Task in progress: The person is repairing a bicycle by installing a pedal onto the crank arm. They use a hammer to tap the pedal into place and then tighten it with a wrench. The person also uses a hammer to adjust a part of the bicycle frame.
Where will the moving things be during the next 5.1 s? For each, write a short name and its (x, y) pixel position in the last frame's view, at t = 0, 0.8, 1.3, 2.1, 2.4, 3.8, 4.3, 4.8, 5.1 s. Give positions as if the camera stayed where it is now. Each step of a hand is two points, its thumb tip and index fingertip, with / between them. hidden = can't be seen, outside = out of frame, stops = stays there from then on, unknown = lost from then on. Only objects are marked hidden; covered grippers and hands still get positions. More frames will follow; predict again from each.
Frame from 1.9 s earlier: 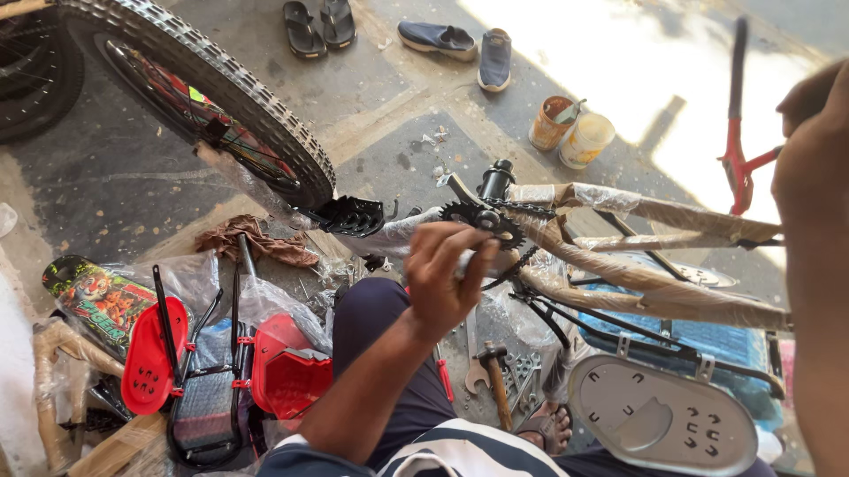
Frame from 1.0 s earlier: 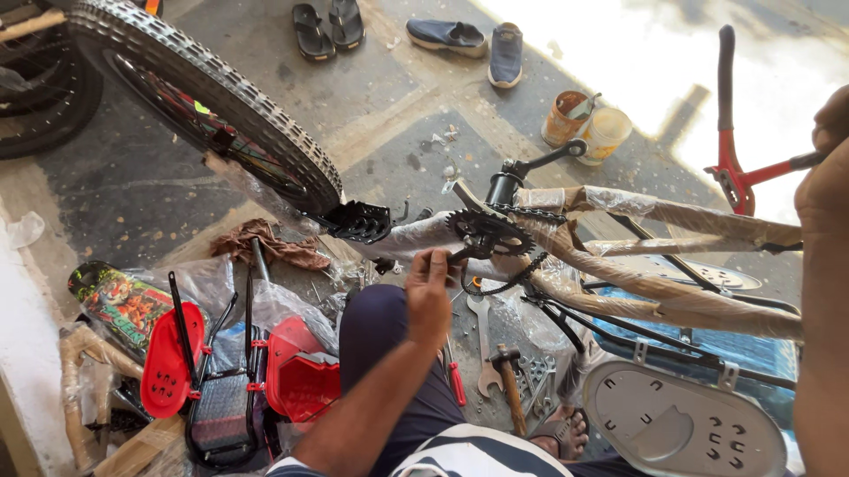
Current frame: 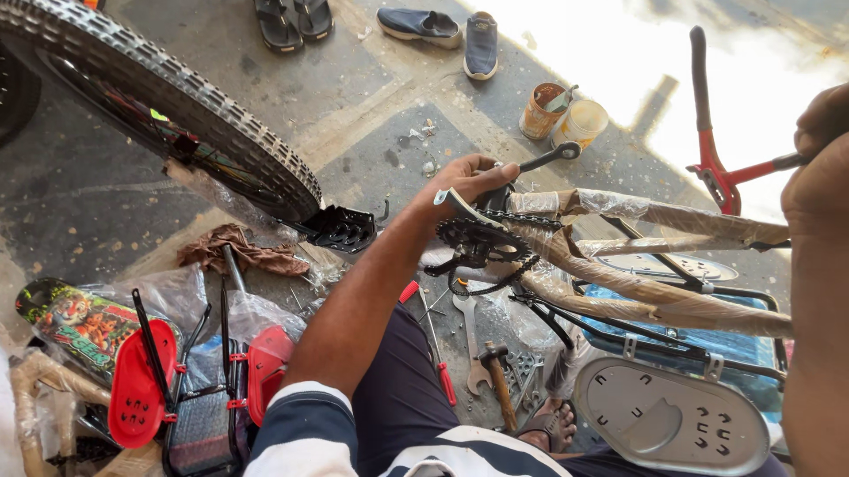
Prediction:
red pliers with black handles: (718, 174) (695, 152) (704, 160) (712, 162) (705, 159) (534, 145) (528, 155) (517, 159) (506, 159)
left hand: (506, 168)/(504, 170) (513, 170)/(507, 177) (490, 177)/(494, 166) (505, 260)/(521, 245) (453, 253)/(441, 232) (548, 108)/(546, 73) (531, 113)/(526, 92) (522, 135)/(521, 110) (522, 134)/(520, 115)
right hand: outside/(808, 148) outside/(805, 141) outside/(819, 135) outside/(811, 148) outside/(814, 152) outside/(682, 76) outside/(637, 62) outside/(595, 58) outside

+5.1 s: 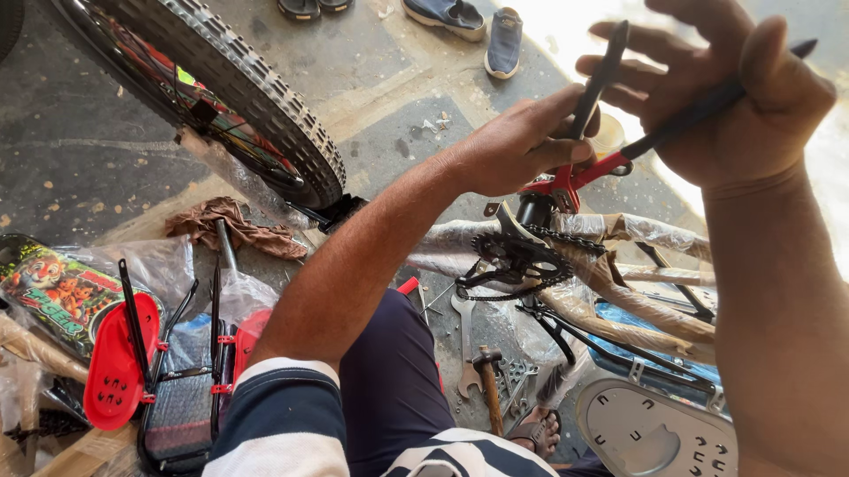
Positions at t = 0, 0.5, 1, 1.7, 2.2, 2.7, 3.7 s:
red pliers with black handles: (573, 174) (560, 167) (552, 161) (520, 143) (536, 126) (630, 169) (493, 426)
black crankset with chainring: (519, 256) (519, 256) (519, 256) (519, 256) (519, 256) (519, 256) (478, 236)
left hand: (587, 148)/(587, 126) (588, 149)/(585, 129) (584, 149)/(579, 136) (536, 147)/(537, 137) (527, 149)/(533, 132) (419, 230)/(420, 225) (429, 264)/(424, 245)
right hand: (808, 14)/(682, 1) (794, 30)/(636, 12) (764, 15)/(610, 7) (567, 12)/(497, 15) (515, 3)/(492, 23) (706, 29)/(627, 28) (467, 392)/(470, 383)

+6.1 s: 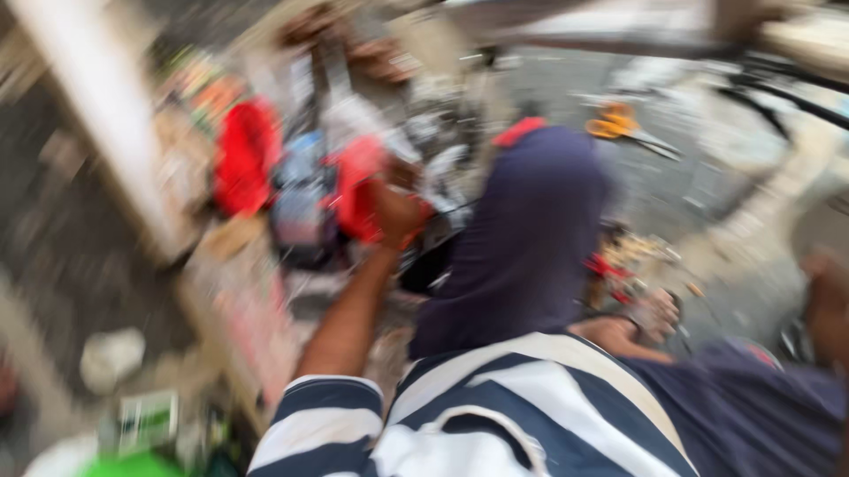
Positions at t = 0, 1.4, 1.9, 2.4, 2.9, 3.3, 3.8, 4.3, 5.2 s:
black pedal with orange reflectors: hidden (463, 100) (613, 311) (618, 342) (582, 357) (623, 305) (592, 211) (616, 209) (662, 227)
black pedal with orange reflectors: hidden (484, 156) (670, 368) (688, 407) (698, 462) (702, 368) (705, 282) (633, 256) (657, 257)
small clear plastic bag: hidden (476, 127) (628, 317) (635, 347) (620, 384) (597, 329) (630, 243) (601, 225) (470, 126)
left hand: (424, 188)/(419, 177) (464, 148)/(460, 67) (597, 365)/(630, 277) (611, 396)/(642, 317) (567, 353)/(607, 323) (614, 304)/(668, 285) (580, 184)/(618, 173) (615, 200)/(632, 185) (398, 103)/(403, 92)

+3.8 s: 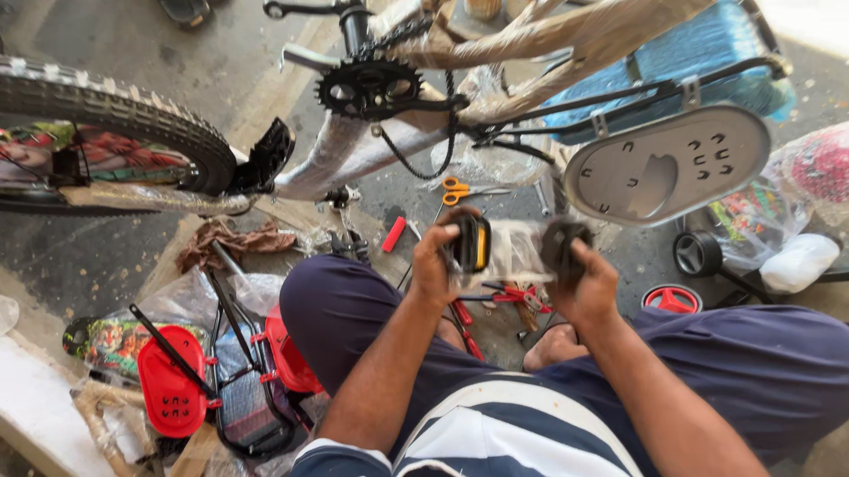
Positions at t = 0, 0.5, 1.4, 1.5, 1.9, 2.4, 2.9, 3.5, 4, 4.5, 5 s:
black crankset with chainring: (369, 87) (369, 87) (369, 87) (369, 87) (369, 87) (361, 92) (343, 79) (337, 71) (296, 68) (339, 77) (347, 80)
black pedal with orange reflectors: (471, 244) (495, 234) (533, 229) (503, 226) (497, 276) (510, 255) (528, 229) (521, 214) (494, 162) (471, 170) (472, 173)
black pedal with orange reflectors: (566, 248) (510, 262) (521, 252) (503, 248) (490, 302) (507, 308) stops
small clear plastic bag: (515, 252) (492, 251) (346, 232) (263, 258) (302, 419) stops
left hand: (449, 230)/(471, 210) (488, 229)/(495, 212) (294, 244)/(293, 235) (211, 284)/(213, 274) (266, 343)/(256, 337) (431, 111)/(448, 126) (435, 94)/(444, 99) (449, 113)/(446, 107) (435, 139)/(427, 126) (460, 126)/(463, 125) (473, 128)/(468, 132)
right hand: (579, 247)/(560, 229) (516, 265)/(509, 239) (545, 244)/(535, 228) (517, 231)/(507, 224) (485, 287)/(496, 292) (506, 271)/(515, 239) (515, 246)/(531, 219) (510, 228)/(523, 205) (495, 197)/(506, 170) (469, 206)/(484, 182) (473, 205)/(486, 178)

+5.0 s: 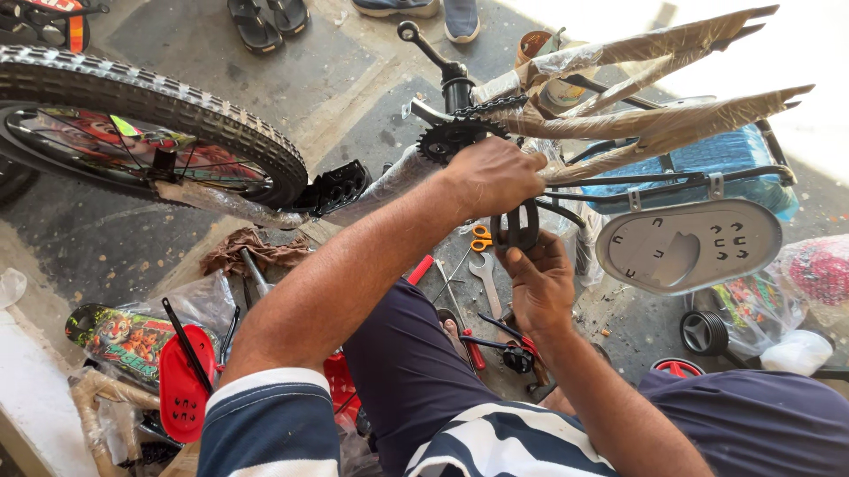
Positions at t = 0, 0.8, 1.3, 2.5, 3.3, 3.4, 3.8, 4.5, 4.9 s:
small steel wrench: hidden hidden hidden hidden (554, 315) (550, 315) (560, 317) (579, 229) (531, 176)
left hand: (523, 188)/(516, 191) (527, 183)/(536, 169) (516, 215)/(511, 177) (522, 218)/(517, 188) (519, 211)/(516, 185) (521, 208)/(516, 183) (523, 209)/(520, 187) (525, 201)/(518, 184) (526, 198)/(520, 179)
right hand: (513, 254)/(525, 232) (506, 254)/(517, 228) (508, 267)/(558, 232) (544, 271)/(560, 260) (541, 327)/(543, 325) (537, 328)/(537, 324) (539, 334)/(545, 325) (595, 247)/(584, 230) (569, 186)/(548, 172)

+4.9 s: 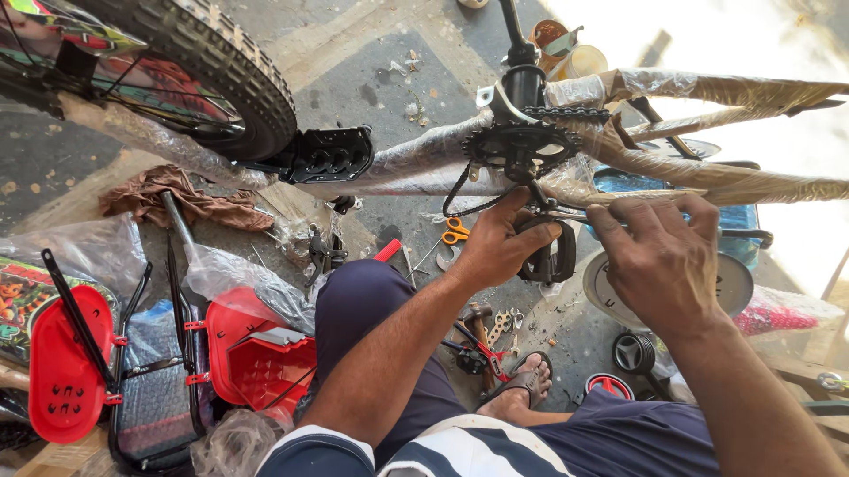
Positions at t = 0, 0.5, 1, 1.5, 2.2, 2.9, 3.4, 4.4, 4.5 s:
small steel wrench: (570, 209) (577, 212) (585, 215) (564, 215) (575, 208) (571, 213) (569, 216) (566, 251) (590, 235)
left hand: (555, 230)/(549, 205) (550, 229)/(545, 206) (552, 236)/(548, 202) (551, 236)/(547, 205) (551, 241)/(547, 198) (564, 248)/(559, 206) stops
right hand: (610, 233)/(593, 212) (524, 248)/(516, 226) (631, 232)/(610, 215) (581, 232)/(576, 219) (621, 224)/(602, 210) (489, 262)/(495, 239) (616, 224)/(613, 221) (563, 265)/(543, 257) (614, 260)/(611, 244)

